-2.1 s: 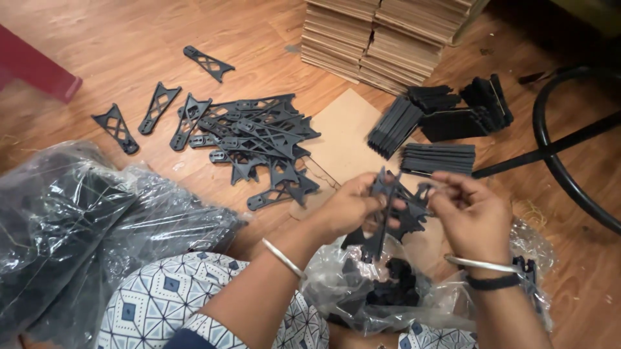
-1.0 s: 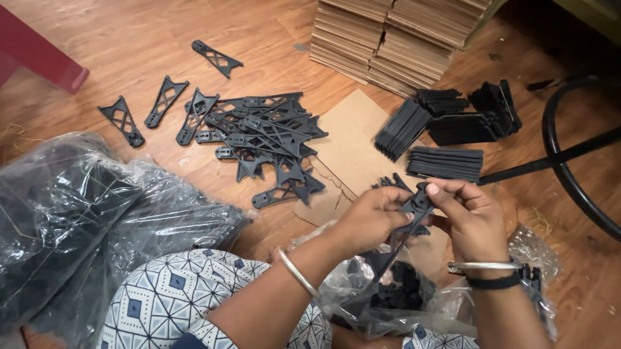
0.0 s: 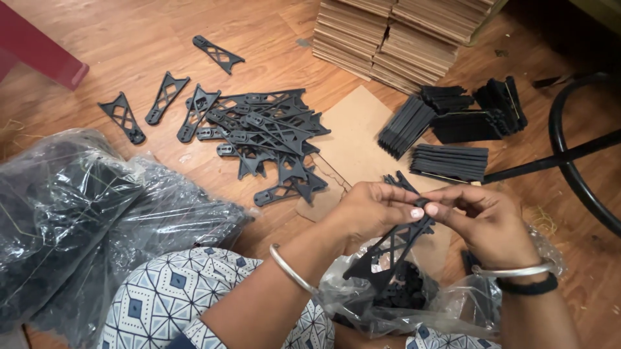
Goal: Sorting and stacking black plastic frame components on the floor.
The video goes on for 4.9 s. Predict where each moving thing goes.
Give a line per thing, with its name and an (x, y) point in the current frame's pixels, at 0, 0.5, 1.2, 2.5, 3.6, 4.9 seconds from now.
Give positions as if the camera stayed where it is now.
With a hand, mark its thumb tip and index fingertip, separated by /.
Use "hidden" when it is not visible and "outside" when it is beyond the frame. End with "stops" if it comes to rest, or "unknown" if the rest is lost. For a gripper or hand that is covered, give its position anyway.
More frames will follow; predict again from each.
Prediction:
black plastic lattice frame: (388, 248) (393, 236) (391, 236) (186, 141) stops
black plastic lattice frame: hidden hidden hidden (385, 204) (342, 237) (362, 242)
left hand: (417, 214)/(418, 203) (415, 218)/(391, 204) (395, 205)/(375, 200) (368, 201)/(325, 195) (366, 190)/(367, 213) (389, 205)/(386, 218)
right hand: (433, 207)/(428, 196) (422, 212)/(423, 202) (403, 212)/(407, 210) (404, 214)/(411, 215) (412, 256)/(412, 252) (415, 212)/(407, 201)

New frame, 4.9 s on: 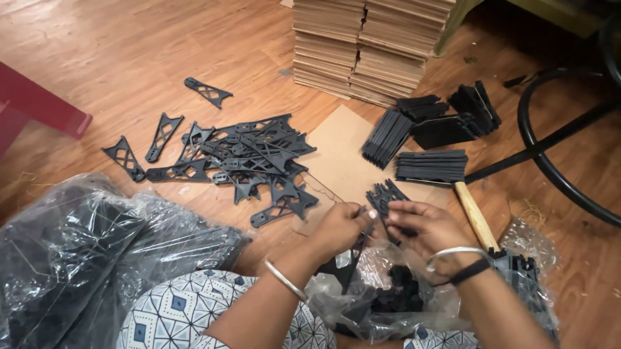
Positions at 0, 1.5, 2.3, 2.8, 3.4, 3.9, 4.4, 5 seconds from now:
black plastic lattice frame: (353, 250) (362, 251) (364, 243) (365, 242) (357, 257) (255, 145) (255, 145) hidden
black plastic lattice frame: hidden hidden hidden hidden hidden (392, 218) (348, 217) (360, 248)
left hand: (374, 212)/(374, 225) (386, 229)/(386, 222) (385, 216)/(379, 218) (373, 209)/(375, 207) (367, 214)/(361, 215) (331, 174)/(322, 180) (352, 187)/(351, 179) (369, 202)/(388, 226)
right hand: (399, 215)/(391, 206) (396, 211)/(386, 201) (388, 210)/(390, 207) (382, 216)/(385, 224) (376, 222)/(372, 219) (414, 215)/(419, 219) (403, 281)/(388, 262) (422, 223)/(422, 216)

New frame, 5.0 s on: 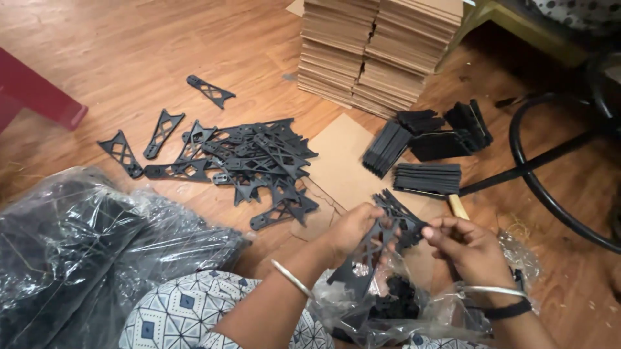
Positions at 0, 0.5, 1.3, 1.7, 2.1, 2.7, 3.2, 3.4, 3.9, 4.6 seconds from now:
black plastic lattice frame: (367, 254) (379, 267) (375, 259) (375, 260) (383, 260) (384, 258) (374, 243) (348, 212) (289, 143) (289, 143)
black plastic lattice frame: hidden hidden hidden hidden hidden hidden hidden (396, 229) (391, 229) (382, 222)
left hand: (378, 209)/(395, 234) (394, 222)/(401, 236) (400, 228)/(398, 227) (392, 228)/(386, 231) (388, 216)/(385, 222) (392, 222)/(388, 225) (372, 209)/(368, 209) (298, 156)/(285, 164) (356, 189)/(347, 192) (377, 177)/(393, 188)
right hand: (430, 232)/(429, 226) (415, 232)/(411, 223) (414, 226)/(412, 218) (402, 226)/(404, 225) (399, 225)/(399, 229) (405, 227)/(403, 226) (401, 223)/(397, 219) (410, 232)/(427, 219) (433, 211)/(443, 212) (380, 263)/(399, 274)

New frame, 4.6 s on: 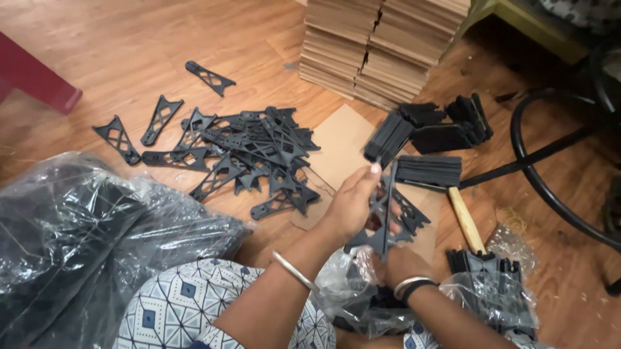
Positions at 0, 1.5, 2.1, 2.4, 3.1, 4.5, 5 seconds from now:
black plastic lattice frame: (378, 213) (389, 241) (387, 239) (386, 237) (243, 141) stops
black plastic lattice frame: hidden hidden hidden hidden (387, 218) (365, 227) (371, 231)
left hand: (375, 168)/(390, 179) (404, 210)/(403, 214) (404, 214)/(397, 214) (393, 210)/(390, 207) (299, 143)/(246, 131) (376, 202)/(383, 189) (386, 211)/(385, 210)
right hand: (373, 254)/(392, 266) (418, 210)/(413, 199) (414, 216)/(414, 208) (403, 217)/(403, 219) (393, 233)/(408, 225) (394, 232)/(392, 225) (400, 202)/(395, 189)

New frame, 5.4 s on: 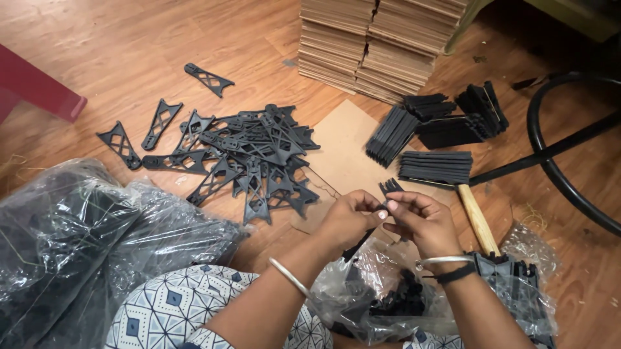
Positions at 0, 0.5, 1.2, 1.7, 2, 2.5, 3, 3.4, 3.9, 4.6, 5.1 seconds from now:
black plastic lattice frame: (363, 236) (367, 236) (365, 232) (362, 234) (332, 193) (283, 128) stops
black plastic lattice frame: hidden hidden hidden hidden (400, 212) (350, 188) (351, 199) (369, 222) (388, 238) (389, 243) (384, 239)
small round black plastic cap: hidden hidden hidden hidden hidden hidden hidden (419, 223) (432, 199) (411, 202) (399, 211)
left hand: (385, 213)/(380, 210) (386, 211)/(378, 209) (375, 201)/(375, 200) (364, 203)/(359, 198) (290, 152)/(245, 150) (346, 171)/(349, 161) (348, 179)/(354, 164) (368, 195)/(382, 185) (398, 214)/(407, 201) (399, 207)/(402, 209) (392, 212)/(389, 211)
right hand: (397, 204)/(391, 197) (395, 203)/(391, 201) (388, 209)/(382, 212) (386, 211)/(389, 209) (413, 232)/(431, 217) (375, 266)/(379, 247) (392, 267)/(397, 270) (422, 228)/(412, 220) (439, 200)/(433, 184) (420, 205)/(417, 192) (407, 207)/(405, 197)

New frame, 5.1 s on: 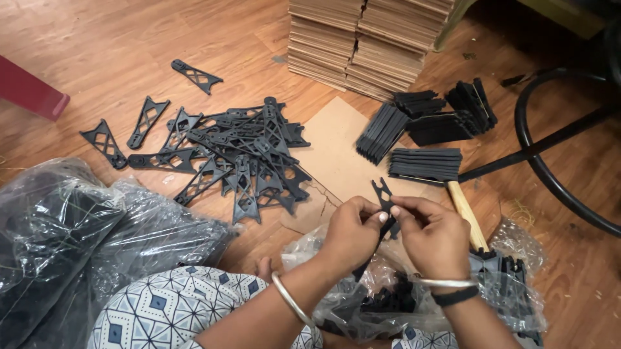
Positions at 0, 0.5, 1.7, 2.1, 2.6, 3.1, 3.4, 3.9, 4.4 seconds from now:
black plastic lattice frame: (375, 242) (373, 241) (259, 188) stops
black plastic lattice frame: (387, 202) (387, 202) (331, 185) (348, 215) (365, 246) (362, 252) (360, 250) (362, 237) (334, 215)
small round black plastic cap: (389, 213) (384, 202) (268, 163) stops
small round black plastic cap: hidden hidden hidden hidden (396, 206) (388, 210) (383, 210) (381, 198) (343, 183)
left hand: (382, 214)/(379, 214) (373, 208)/(371, 209) (330, 160)/(333, 147) (355, 182)/(359, 183) (381, 223)/(386, 217) (385, 219)/(384, 221) (383, 213)/(381, 214) (373, 202)/(375, 203) (331, 188)/(330, 189)
right hand: (397, 210)/(395, 199) (383, 214)/(387, 219) (372, 290)/(365, 276) (386, 251)/(399, 255) (406, 209)/(407, 191) (396, 212)/(388, 200) (391, 211)/(386, 199) (386, 212)/(382, 209) (375, 203)/(380, 195)

